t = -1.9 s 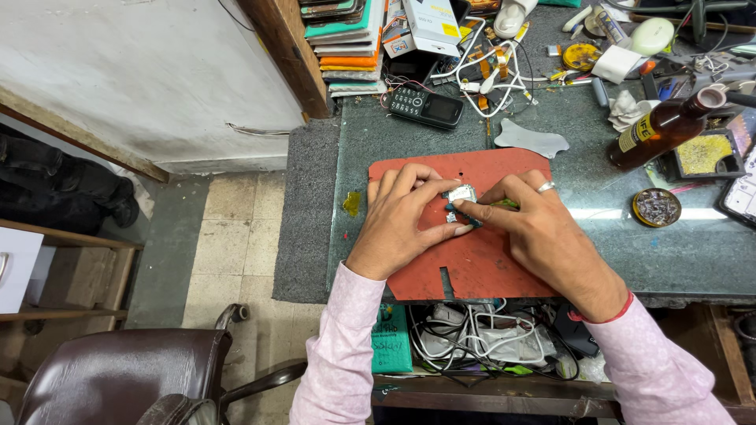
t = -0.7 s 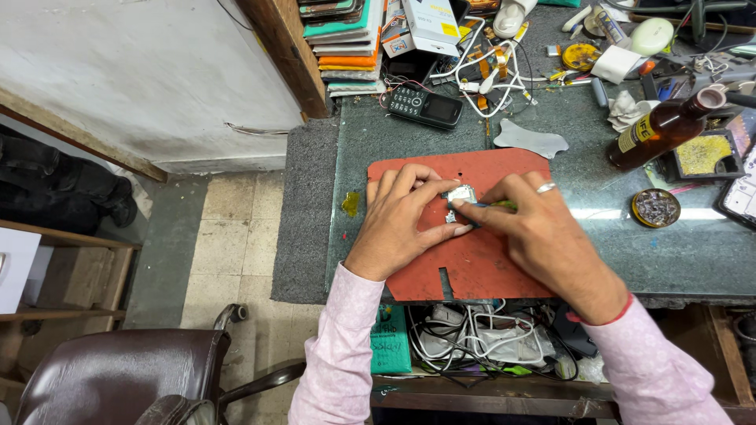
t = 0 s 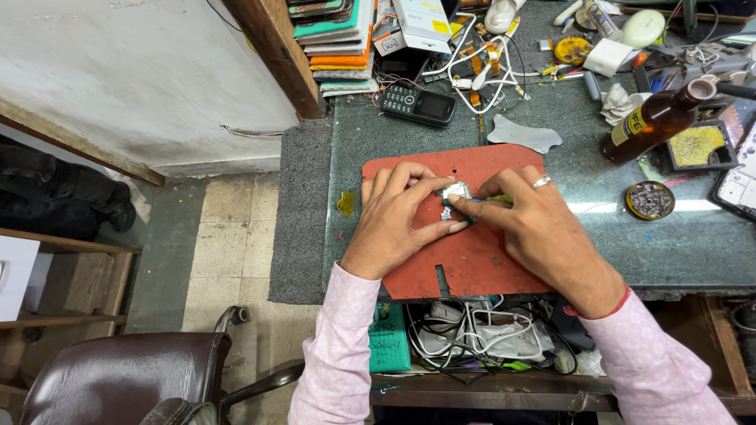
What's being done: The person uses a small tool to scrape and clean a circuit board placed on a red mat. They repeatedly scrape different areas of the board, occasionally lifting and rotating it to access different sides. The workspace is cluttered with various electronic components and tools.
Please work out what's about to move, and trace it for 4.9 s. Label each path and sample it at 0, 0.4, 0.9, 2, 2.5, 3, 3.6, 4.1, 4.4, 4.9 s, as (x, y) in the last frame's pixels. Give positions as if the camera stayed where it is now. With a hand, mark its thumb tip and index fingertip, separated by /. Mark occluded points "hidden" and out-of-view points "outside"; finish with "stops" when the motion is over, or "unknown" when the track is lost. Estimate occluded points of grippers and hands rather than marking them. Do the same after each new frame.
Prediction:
green and blue toothbrush: (493, 199) (490, 203) (491, 202) (501, 197) (512, 192) (492, 189) (495, 195) stops
right hand: (503, 216)/(456, 201) (502, 220)/(453, 205) (500, 220)/(453, 210) (519, 217)/(462, 203) (515, 208)/(461, 196) (501, 209)/(455, 202) (506, 215)/(457, 203) stops

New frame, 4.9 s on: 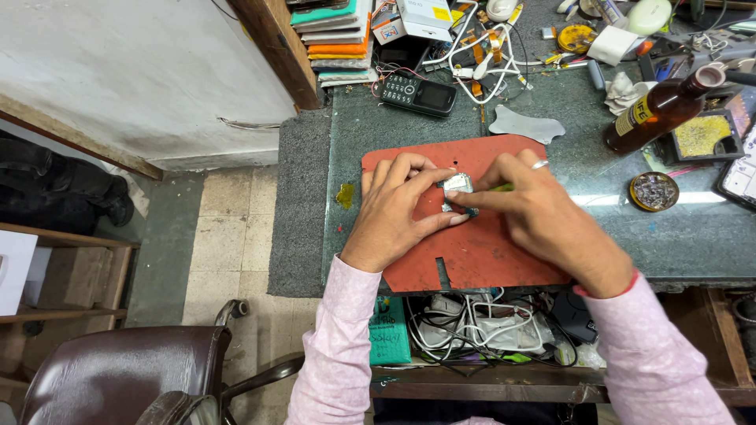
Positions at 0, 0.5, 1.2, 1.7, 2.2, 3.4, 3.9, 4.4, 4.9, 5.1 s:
green and blue toothbrush: (499, 188) (505, 185) (504, 183) (484, 190) (515, 181) (497, 183) (512, 177) (506, 184) (492, 190) (508, 184)

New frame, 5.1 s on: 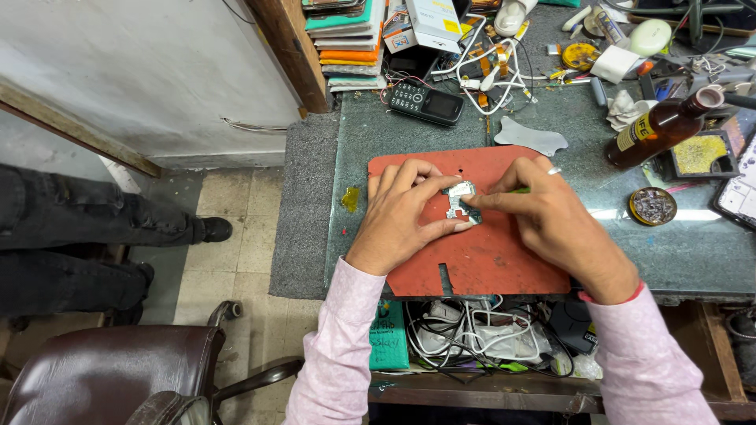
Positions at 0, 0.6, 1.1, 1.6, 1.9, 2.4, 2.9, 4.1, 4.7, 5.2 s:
green and blue toothbrush: (515, 191) (510, 196) (530, 194) (520, 195) (528, 193) (514, 195) (504, 200) (506, 199) (533, 186) (512, 194)
right hand: (513, 212)/(463, 199) (514, 217)/(467, 208) (523, 212)/(476, 203) (522, 215)/(471, 202) (523, 216)/(475, 205) (519, 215)/(472, 202) (507, 220)/(463, 210) (514, 221)/(466, 205) (529, 207)/(479, 192) (518, 219)/(472, 202)

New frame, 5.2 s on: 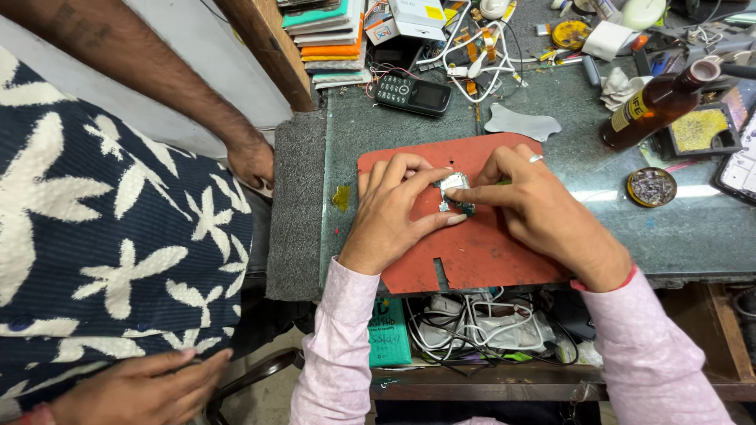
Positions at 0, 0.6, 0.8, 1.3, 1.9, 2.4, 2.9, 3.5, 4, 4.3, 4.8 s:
small circuit board with silver shields: (456, 195) (454, 195) (454, 197) (455, 194) (467, 211) (458, 201) stops
green and blue toothbrush: (501, 182) (509, 181) (515, 178) (507, 168) (508, 161) (512, 188) (493, 241) (438, 314) hidden hidden hidden
left hand: (460, 226)/(448, 173) (460, 225)/(446, 174) (457, 227)/(448, 174) (461, 225)/(447, 172) (467, 239)/(468, 184) (464, 225)/(450, 171) (453, 220)/(456, 172) (452, 222)/(453, 174) (457, 225)/(452, 183) stops
right hand: (509, 207)/(461, 193) (519, 204)/(471, 194) (520, 198)/(473, 190) (525, 174)/(492, 139) (525, 169)/(501, 153) (532, 181)/(499, 169) (494, 238)/(503, 198) (471, 264)/(483, 235) (454, 338)/(437, 321) (451, 323)/(432, 307) (488, 241)/(486, 214)

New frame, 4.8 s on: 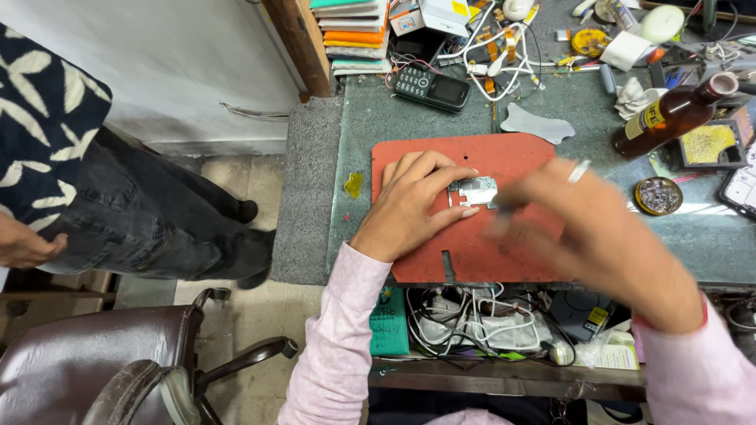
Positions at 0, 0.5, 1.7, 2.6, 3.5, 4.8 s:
green and blue toothbrush: hidden (521, 164) (518, 173) (504, 176) stops
right hand: (508, 235)/(509, 208) (525, 165)/(521, 149) (559, 184)/(526, 167) (542, 184)/(510, 175) (543, 185)/(508, 172) (531, 191)/(493, 176)

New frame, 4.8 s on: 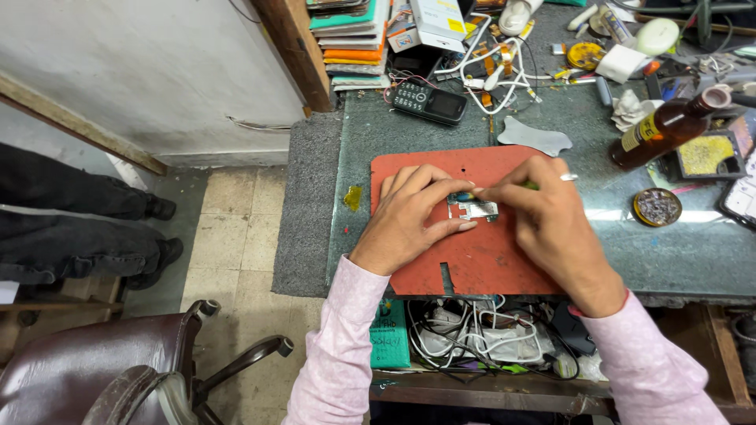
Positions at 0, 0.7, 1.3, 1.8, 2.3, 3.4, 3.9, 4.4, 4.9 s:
green and blue toothbrush: (504, 190) (502, 187) (510, 186) (508, 187) (496, 193) (510, 190) (507, 192) (526, 185) (528, 185)
right hand: (526, 205)/(489, 190) (522, 203)/(483, 186) (528, 201)/(488, 192) (529, 201)/(490, 188) (523, 207)/(485, 195) (528, 204)/(492, 195) (531, 208)/(496, 197) (545, 204)/(510, 196) (547, 200)/(513, 190)

